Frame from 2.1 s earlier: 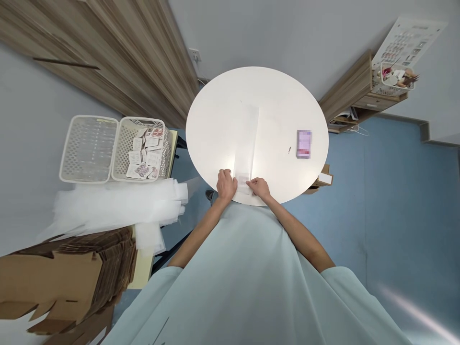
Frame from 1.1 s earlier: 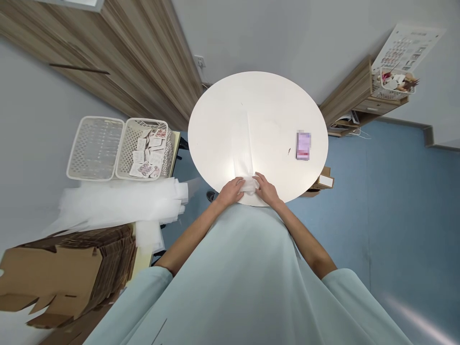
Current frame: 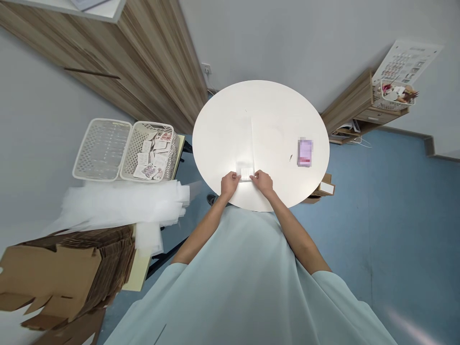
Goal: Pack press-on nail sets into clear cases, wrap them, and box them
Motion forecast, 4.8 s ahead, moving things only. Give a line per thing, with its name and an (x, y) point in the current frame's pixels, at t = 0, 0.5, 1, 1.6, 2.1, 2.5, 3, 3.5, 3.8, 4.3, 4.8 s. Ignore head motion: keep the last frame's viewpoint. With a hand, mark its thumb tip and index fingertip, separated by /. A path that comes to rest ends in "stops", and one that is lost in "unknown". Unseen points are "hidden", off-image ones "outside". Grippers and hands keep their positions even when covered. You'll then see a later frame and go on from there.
white foam wrap around nail case: (245, 165) (245, 165) (246, 176) (246, 167) (248, 170) (247, 178) (248, 170) (249, 169) (247, 182) (248, 173) (247, 173)
left hand: (239, 176)/(238, 176) (244, 177)/(249, 169) (247, 192)/(245, 180) (242, 172)/(240, 175) (244, 177)/(247, 168) (245, 187)/(244, 179) (244, 175)/(241, 180) unknown
right hand: (251, 176)/(254, 176) (248, 181)/(244, 169) (250, 192)/(248, 181) (254, 173)/(254, 171) (250, 182)/(249, 171) (253, 187)/(252, 179) (255, 174)/(255, 175) (251, 178)/(249, 167) (251, 194)/(250, 183) (255, 176)/(255, 178) (249, 178)/(248, 170)

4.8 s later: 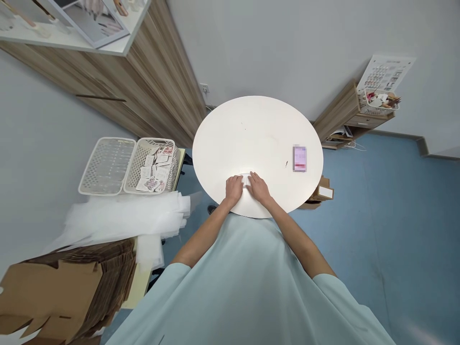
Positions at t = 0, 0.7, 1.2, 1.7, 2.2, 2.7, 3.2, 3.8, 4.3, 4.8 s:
white foam wrap around nail case: (245, 180) (246, 184) (252, 185) (218, 185) stops
brown cardboard mailer box: (49, 297) (49, 297) (49, 297) (49, 297) (49, 297) (49, 297) (49, 302) (33, 309) outside (200, 178)
left hand: (241, 183)/(244, 178) (246, 187)/(244, 184) (249, 189)/(249, 182) (213, 190)/(214, 181) (212, 193)/(212, 182) (109, 271)/(108, 261) (80, 303)/(95, 291) (43, 323)/(60, 300) outside (202, 209)/(218, 199)
right hand: (248, 185)/(246, 178) (249, 185)/(251, 194) (260, 187)/(259, 182) (225, 185)/(224, 181) (226, 186)/(226, 181) (140, 241)/(151, 238) (96, 294)/(96, 292) (107, 293)/(109, 294) outside/(14, 260) (231, 194)/(239, 188)

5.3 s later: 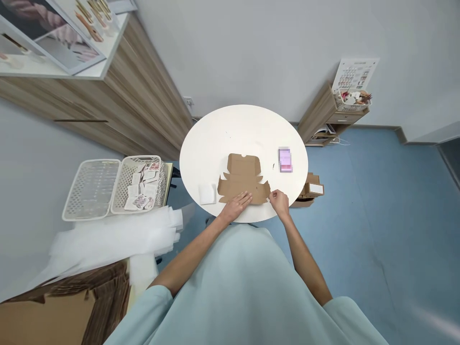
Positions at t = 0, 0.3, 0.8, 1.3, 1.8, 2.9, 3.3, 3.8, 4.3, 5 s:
left hand: (244, 203)/(254, 197) (241, 207)/(252, 201) (229, 208)/(236, 198) (228, 203)/(233, 202) (226, 197)/(226, 184) (230, 196)/(231, 195) (230, 197)/(232, 195) (231, 196)/(233, 195) (232, 196)/(233, 195) (225, 194)/(221, 191)
right hand: (273, 195)/(270, 196) (273, 199)/(270, 201) (259, 184)/(261, 178) (246, 190)/(254, 171) (248, 204)/(252, 179) (249, 205)/(252, 180) (266, 194)/(268, 190) (260, 197)/(261, 197) (259, 194)/(259, 198) (260, 192)/(264, 198)

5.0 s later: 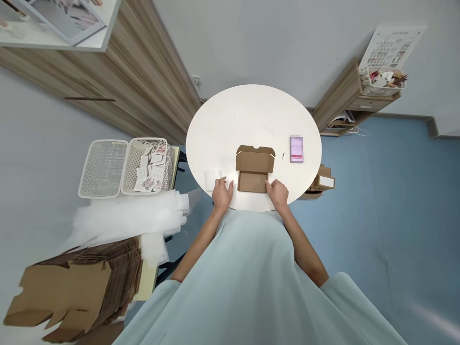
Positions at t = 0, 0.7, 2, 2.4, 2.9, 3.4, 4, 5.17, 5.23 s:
white foam wrap around nail case: (213, 179) (223, 179) (253, 181) (253, 180) (256, 173) (256, 173) hidden hidden hidden
left hand: (231, 182)/(227, 179) (219, 185)/(215, 179) (248, 181)/(247, 179) (248, 182)/(247, 180) (238, 160)/(232, 148) (242, 157)/(239, 144) (243, 180)/(244, 169) (240, 188)/(243, 183) (240, 188)/(243, 183)
right hand: (268, 182)/(271, 188) (270, 180)/(268, 181) (261, 181)/(259, 177) (260, 181)/(258, 180) (272, 161)/(279, 154) (268, 157)/(273, 148) (268, 184)/(269, 172) (270, 191)/(265, 188) (270, 191)/(265, 188)

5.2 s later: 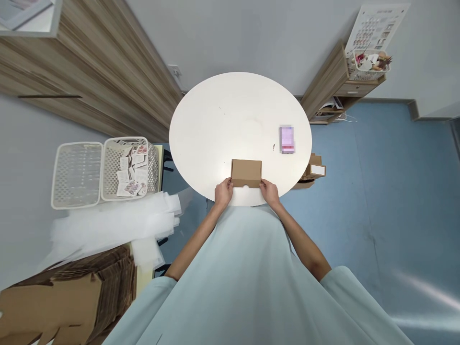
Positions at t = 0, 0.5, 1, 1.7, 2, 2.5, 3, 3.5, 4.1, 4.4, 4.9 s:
brown cardboard mailer box: (247, 173) (246, 173) (249, 183) (248, 184) (248, 185) (248, 187) (258, 204) (297, 212) (327, 180) (322, 170) (303, 167)
left hand: (231, 184)/(234, 178) (233, 183)/(233, 177) (233, 180)/(234, 183) (234, 187)/(233, 180) (235, 186)/(233, 182) (235, 186)/(232, 182) (251, 215)/(247, 212) (288, 222)/(283, 215) (319, 186)/(316, 182) (316, 174)/(312, 171) (295, 170)/(294, 168)
right hand: (262, 184)/(257, 181) (259, 183)/(257, 176) (265, 179)/(262, 184) (263, 187)/(262, 179) (263, 185)/(261, 179) (264, 187)/(263, 180) (276, 208)/(272, 201) (317, 224)/(311, 215) (344, 184)/(338, 185) (336, 172)/(333, 174) (313, 170)/(310, 169)

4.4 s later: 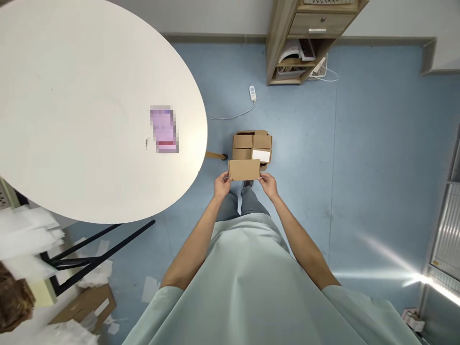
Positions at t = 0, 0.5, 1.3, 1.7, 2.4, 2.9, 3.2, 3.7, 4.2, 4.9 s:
brown cardboard mailer box: (244, 170) (236, 158) (239, 157) (239, 157) (239, 157) hidden hidden hidden hidden hidden
left hand: (232, 177)/(231, 171) (225, 164)/(225, 160) (240, 171)/(239, 167) (235, 180)/(238, 177) (215, 195)/(220, 189) (104, 259)/(122, 242) (16, 318)/(41, 295) outside outside outside
right hand: (256, 175)/(257, 175) (247, 163)/(245, 162) (245, 168)/(244, 167) (246, 176)/(244, 174) (225, 185)/(225, 181) (135, 243)/(147, 229) (51, 294)/(76, 274) outside outside outside

